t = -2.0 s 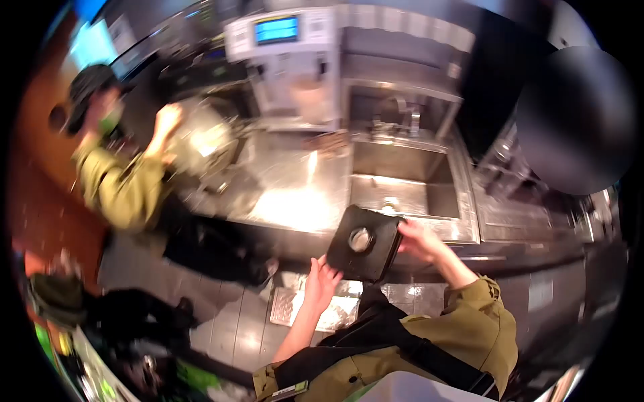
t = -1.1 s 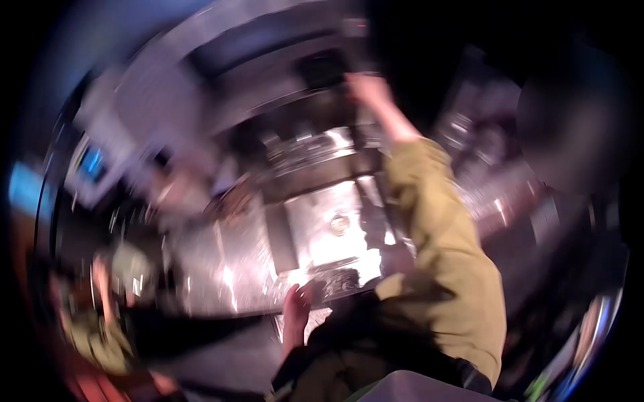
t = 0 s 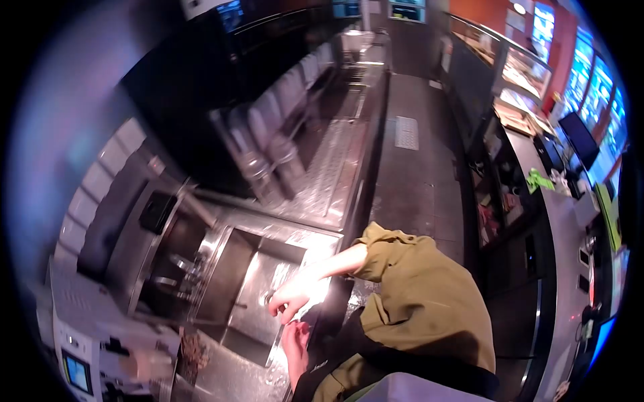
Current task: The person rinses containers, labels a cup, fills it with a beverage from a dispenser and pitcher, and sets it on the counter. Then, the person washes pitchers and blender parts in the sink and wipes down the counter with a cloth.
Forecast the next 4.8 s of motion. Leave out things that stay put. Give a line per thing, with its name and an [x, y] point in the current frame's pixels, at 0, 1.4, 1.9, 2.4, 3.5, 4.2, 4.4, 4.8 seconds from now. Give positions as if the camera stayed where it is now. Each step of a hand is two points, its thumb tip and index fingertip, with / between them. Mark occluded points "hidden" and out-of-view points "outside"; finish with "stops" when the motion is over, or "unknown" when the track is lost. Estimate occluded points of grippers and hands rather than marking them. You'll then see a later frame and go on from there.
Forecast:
left hand: [292, 326]/[296, 323] [439, 36]/[446, 41] [422, 23]/[423, 24] [409, 19]/[411, 20] [348, 11]/[345, 10] stops
right hand: [285, 325]/[277, 317] [469, 127]/[469, 127] [450, 96]/[451, 98] [423, 54]/[423, 54] [387, 33]/[386, 33] stops

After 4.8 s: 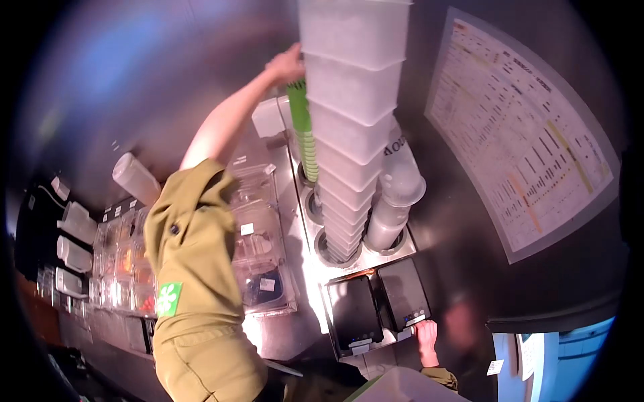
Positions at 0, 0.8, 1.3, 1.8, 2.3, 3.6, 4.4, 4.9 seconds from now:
green paper cup: [295, 75] hidden hidden [306, 96] [311, 98] [101, 149] [70, 354] [75, 360]
white sticker label: [406, 334] [411, 327] [411, 333] [262, 204] hidden [193, 179] hidden [69, 361]
left hand: [306, 64]/[297, 47] [280, 78]/[284, 67] [250, 73]/[250, 63] [290, 73]/[286, 53] [316, 83]/[305, 56] [97, 201]/[67, 192] unknown
right hand: [416, 328]/[417, 326] [416, 334]/[419, 327] [417, 337]/[420, 333] [273, 196]/[277, 192] [289, 147]/[295, 143] [200, 165]/[205, 161] unknown

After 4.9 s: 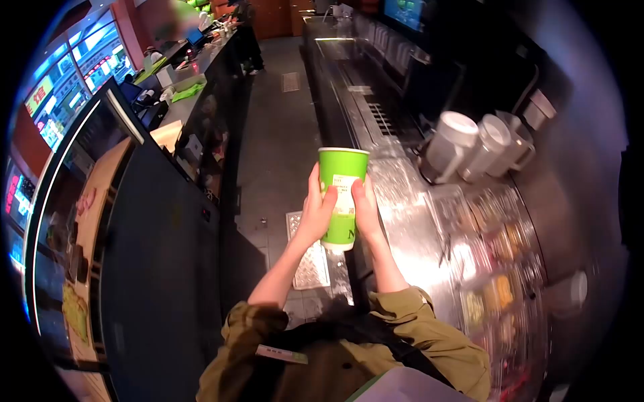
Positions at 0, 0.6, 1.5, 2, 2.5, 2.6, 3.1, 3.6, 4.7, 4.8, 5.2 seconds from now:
green paper cup: [341, 197] [254, 92] [253, 36] [284, 22] [287, 23] [293, 18] [319, 10] [328, 14] stops
white sticker label: [344, 195] [255, 95] [252, 38] [273, 29] [286, 24] [292, 19] hidden hidden hidden hidden hidden
left hand: [332, 185]/[316, 162] [249, 90]/[245, 91] [249, 32]/[244, 35] [280, 22]/[279, 24] [283, 21]/[282, 22] [290, 16]/[289, 17] [318, 10]/[320, 9] [326, 14]/[330, 13] stops
right hand: [356, 180]/[352, 167] [258, 83]/[258, 78] [261, 39]/[259, 37] [314, 20]/[316, 21] [334, 10]/[337, 12] [335, 10]/[334, 12] [332, 11]/[330, 12] [332, 19]/[330, 20] [333, 14]/[332, 14] stops

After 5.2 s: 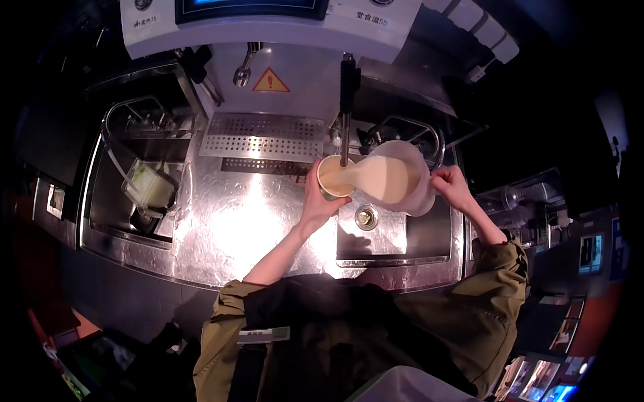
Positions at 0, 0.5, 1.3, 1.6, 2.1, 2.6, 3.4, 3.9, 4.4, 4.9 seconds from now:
translucent plastic pitcher: [395, 178] [398, 175] [391, 174] [388, 172] [389, 171] [384, 198] [319, 244] hidden hidden hidden
green paper cup: [336, 178] [336, 177] [338, 177] [339, 176] [338, 177] [324, 186] [242, 388] outside outside outside
left hand: [348, 200]/[317, 161] [348, 199]/[314, 161] [346, 198]/[317, 163] [346, 198]/[318, 164] [347, 197]/[319, 163] [338, 207]/[308, 174] [266, 395]/outside outside outside outside
right hand: [433, 181]/[433, 187] [434, 177]/[437, 181] [419, 174]/[430, 175] [416, 173]/[426, 174] [416, 173]/[427, 173] [413, 212]/[411, 222] [352, 227]/[346, 224] outside outside outside

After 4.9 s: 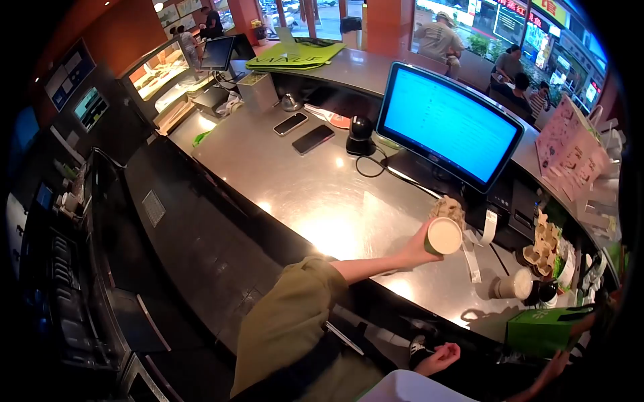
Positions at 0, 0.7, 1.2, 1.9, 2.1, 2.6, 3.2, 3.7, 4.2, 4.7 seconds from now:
green paper cup: [443, 237] [432, 245] [432, 245] [432, 245] [432, 245] [432, 245] hidden hidden hidden hidden
left hand: [442, 260]/[441, 216] [378, 349]/[396, 339] outside outside outside outside outside outside stops
right hand: [447, 346]/[453, 343] [354, 396]/[362, 400] outside outside outside outside outside stops

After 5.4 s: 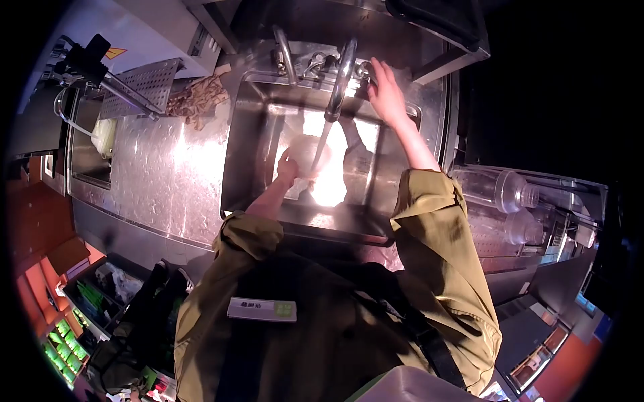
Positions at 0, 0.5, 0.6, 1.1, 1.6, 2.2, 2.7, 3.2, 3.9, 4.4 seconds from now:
translucent plastic pitcher: [307, 157] [314, 164] [315, 164] [310, 164] [302, 165] [282, 167] [179, 144] [110, 130] [93, 103] [91, 94]
left hand: [294, 161]/[293, 147] [298, 170]/[299, 156] [300, 173]/[299, 157] [298, 172]/[297, 159] [293, 175]/[292, 161] [260, 186]/[265, 172] [157, 160]/[167, 149] [90, 135]/[99, 128] [75, 98]/[85, 99] [67, 145]/[75, 134]
right hand: [373, 85]/[375, 62] [370, 92]/[372, 72] [371, 92]/[373, 71] [373, 92]/[379, 79] [368, 92]/[373, 83] [392, 118]/[389, 106] [346, 189]/[359, 159] [58, 151]/[49, 120] unknown

